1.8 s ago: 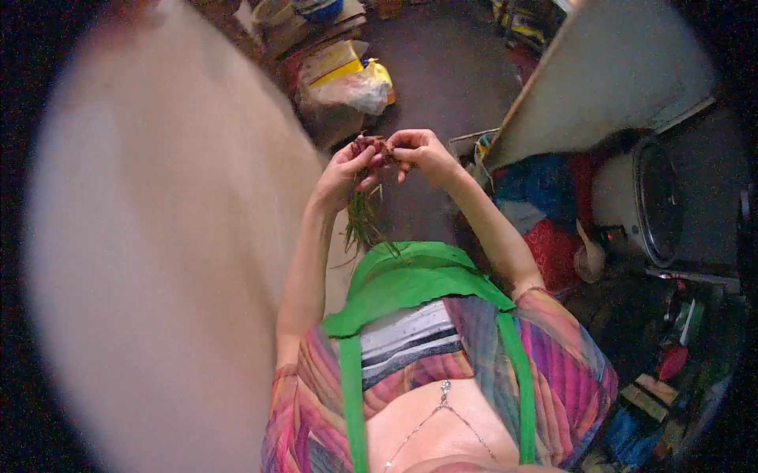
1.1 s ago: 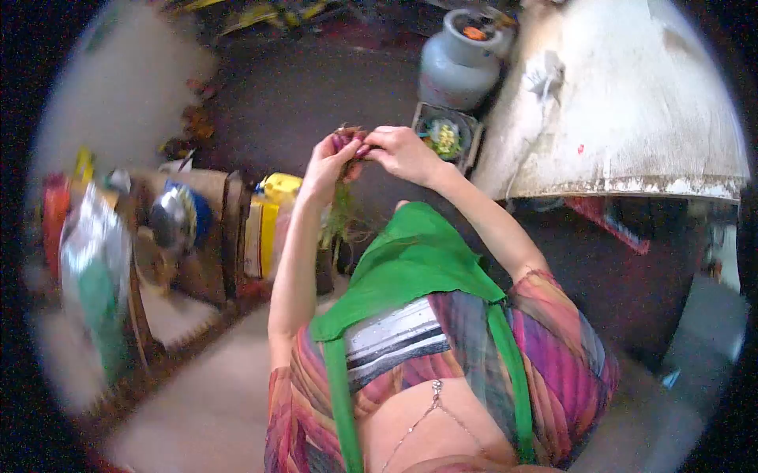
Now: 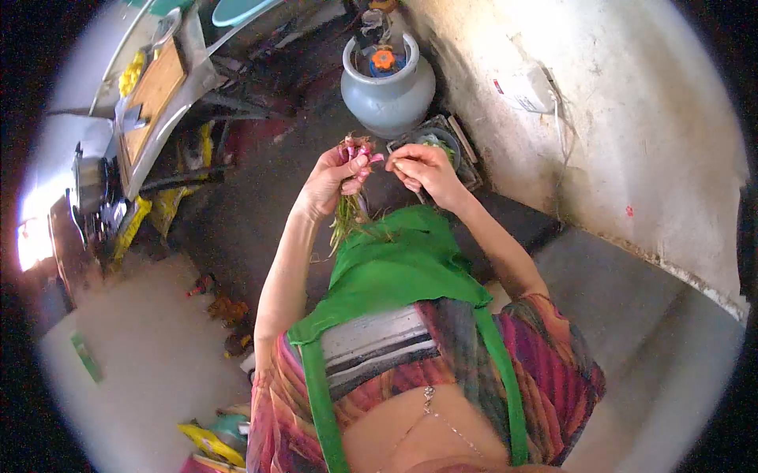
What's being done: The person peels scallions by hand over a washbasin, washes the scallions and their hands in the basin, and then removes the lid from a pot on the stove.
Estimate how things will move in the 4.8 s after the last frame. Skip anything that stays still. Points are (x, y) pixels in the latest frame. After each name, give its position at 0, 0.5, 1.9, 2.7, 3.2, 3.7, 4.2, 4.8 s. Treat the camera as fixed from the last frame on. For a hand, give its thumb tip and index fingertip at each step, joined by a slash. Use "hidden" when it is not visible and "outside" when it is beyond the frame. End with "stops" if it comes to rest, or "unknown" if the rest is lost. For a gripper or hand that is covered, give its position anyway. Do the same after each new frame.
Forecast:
bunch of red-bulbed scallions: (351, 189) (258, 144) (185, 59) (164, 29) (180, 3) (174, 3) stops
left hand: (363, 156)/(368, 149) (260, 113)/(274, 99) (180, 40)/(182, 35) (146, 27)/(149, 22) outside outside outside outside
right hand: (402, 160)/(394, 167) (437, 150)/(443, 134) (190, 52)/(195, 50) outside outside outside outside outside

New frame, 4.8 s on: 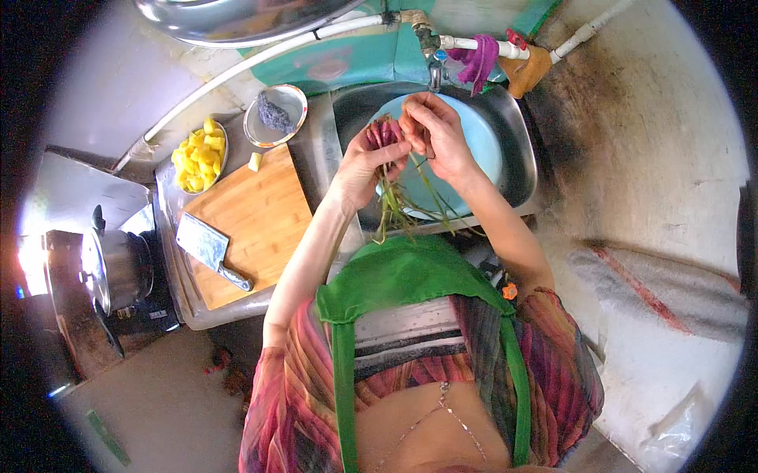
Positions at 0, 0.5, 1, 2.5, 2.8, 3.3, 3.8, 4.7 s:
bunch of red-bulbed scallions: (387, 180) (381, 185) (379, 190) (376, 188) (376, 188) (375, 195) (376, 196) (370, 189)
single scallion with pale bulb: (412, 166) (402, 182) (402, 183) (382, 183) (392, 181) (398, 187) (398, 188) (377, 186)
left hand: (408, 145)/(399, 134) (399, 152)/(394, 139) (393, 152)/(392, 140) (379, 137)/(389, 132) (388, 143)/(388, 118) (389, 147)/(393, 118) (391, 150)/(394, 121) (389, 147)/(396, 133)
right hand: (411, 103)/(406, 107) (432, 95)/(430, 100) (399, 135)/(400, 124) (396, 135)/(395, 134) (396, 133)/(395, 132) (395, 140)/(400, 142) (393, 143)/(396, 141) (398, 139)/(396, 140)

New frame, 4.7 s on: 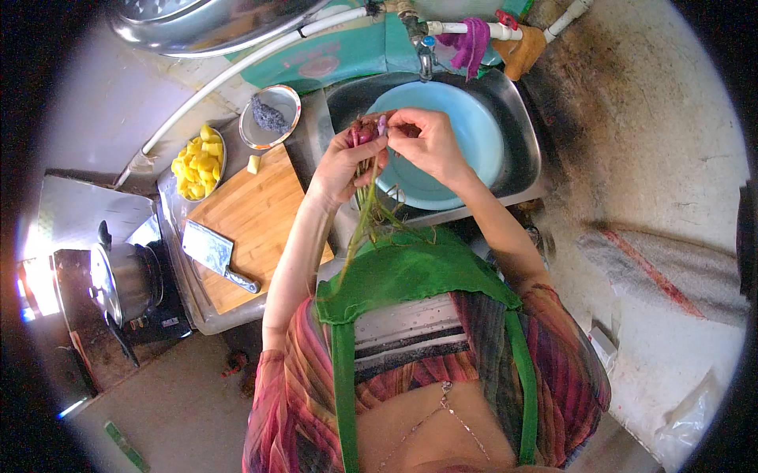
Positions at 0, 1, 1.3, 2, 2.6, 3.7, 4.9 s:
single scallion with pale bulb: (373, 180) (372, 188) (369, 187) (357, 187) (356, 179) (372, 179) (359, 176)
left hand: (382, 139)/(388, 125) (380, 140)/(383, 138) (380, 140)/(385, 139) (382, 141)/(382, 144) (372, 127)/(384, 136) (369, 125)/(378, 122) (350, 123)/(359, 115)
right hand: (390, 131)/(389, 132) (393, 140)/(396, 137) (397, 128)/(391, 131) (395, 142)/(395, 146) (400, 122)/(394, 126) (389, 128)/(385, 133) (381, 160)/(375, 160)

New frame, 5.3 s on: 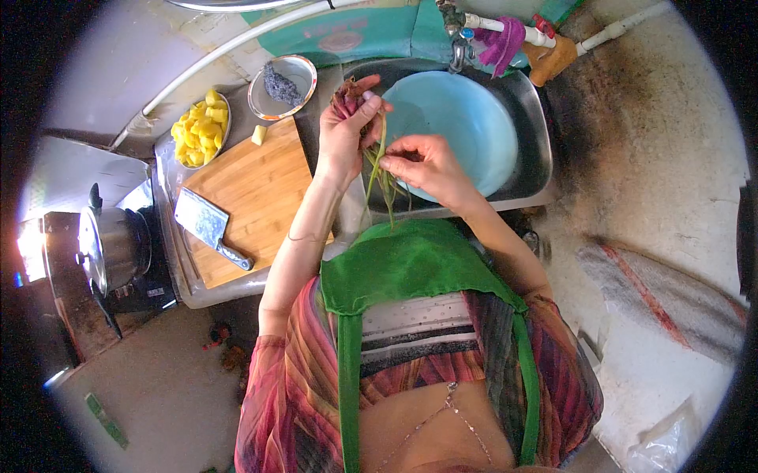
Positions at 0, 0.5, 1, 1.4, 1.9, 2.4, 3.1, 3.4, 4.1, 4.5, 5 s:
bunch of red-bulbed scallions: (371, 156) (375, 173) (380, 177) (380, 179) (379, 181) (373, 178) (371, 170) (374, 173) (369, 168) (376, 168) (382, 168)
single scallion with pale bulb: (380, 151) (390, 127) (399, 135) (399, 136) (398, 135) (388, 147) (385, 142) (387, 146) (373, 151) (378, 150) (384, 160)
left hand: (376, 96)/(380, 87) (392, 128)/(393, 124) (403, 133)/(398, 132) (404, 129)/(405, 127) (402, 128)/(404, 133) (397, 123)/(397, 128) (393, 122)/(396, 121) (399, 125)/(403, 119) (390, 117)/(390, 126) (396, 117)/(398, 120) (402, 118)/(403, 120)
right hand: (383, 161)/(383, 162) (408, 128)/(408, 127) (401, 111)/(399, 107) (403, 111)/(400, 107) (405, 111)/(404, 110) (410, 120)/(407, 118) (433, 104)/(434, 108) (411, 104)/(407, 101) (435, 97)/(435, 113) (415, 107)/(414, 99) (409, 118)/(406, 102)

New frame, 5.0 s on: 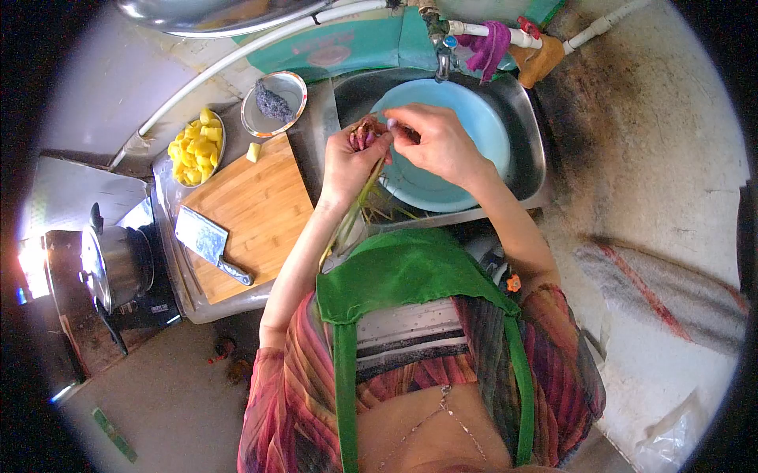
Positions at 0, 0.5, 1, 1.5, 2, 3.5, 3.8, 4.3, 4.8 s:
bunch of red-bulbed scallions: (372, 183) (370, 184) (377, 186) (372, 187) (378, 191) (374, 162) (374, 163) (370, 169) (360, 161)
single scallion with pale bulb: (373, 175) (368, 175) (381, 164) (364, 171) (367, 171) (389, 157) (388, 157) (390, 141) (389, 130)
left hand: (389, 133)/(391, 134) (386, 132)/(386, 143) (389, 133)/(389, 139) (383, 139)/(390, 145) (387, 137)/(394, 147) (392, 130)/(390, 132) (394, 128)/(391, 128) (367, 108)/(371, 109) (351, 101)/(352, 104)
right hand: (396, 133)/(392, 117) (393, 128)/(390, 123) (397, 129)/(396, 125) (421, 112)/(419, 120) (403, 131)/(396, 131) (401, 119)/(396, 127) (398, 117)/(397, 115) (422, 134)/(413, 136) (436, 154)/(433, 166)

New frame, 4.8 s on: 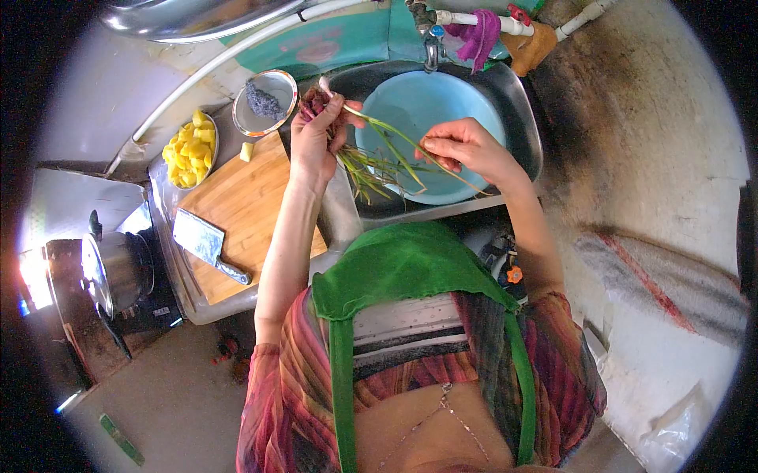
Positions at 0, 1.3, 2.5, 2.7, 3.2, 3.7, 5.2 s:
bunch of red-bulbed scallions: (348, 156) (352, 162) (360, 174) (371, 170) (373, 164) (384, 181) (368, 181)
single scallion with magenta bulb: hidden hidden hidden hidden (389, 141) (408, 134) (383, 134)
left hand: (337, 96)/(339, 99) (336, 105)/(333, 108) (329, 132)/(344, 114) (345, 126)/(359, 111) (354, 124)/(364, 105) (402, 136)/(401, 131) (384, 136)/(378, 120)
right hand: (425, 145)/(423, 158) (446, 133)/(444, 119) (504, 131)/(508, 128) (418, 136)/(417, 131) (387, 126)/(385, 129) (408, 107)/(402, 115) (396, 135)/(394, 127)

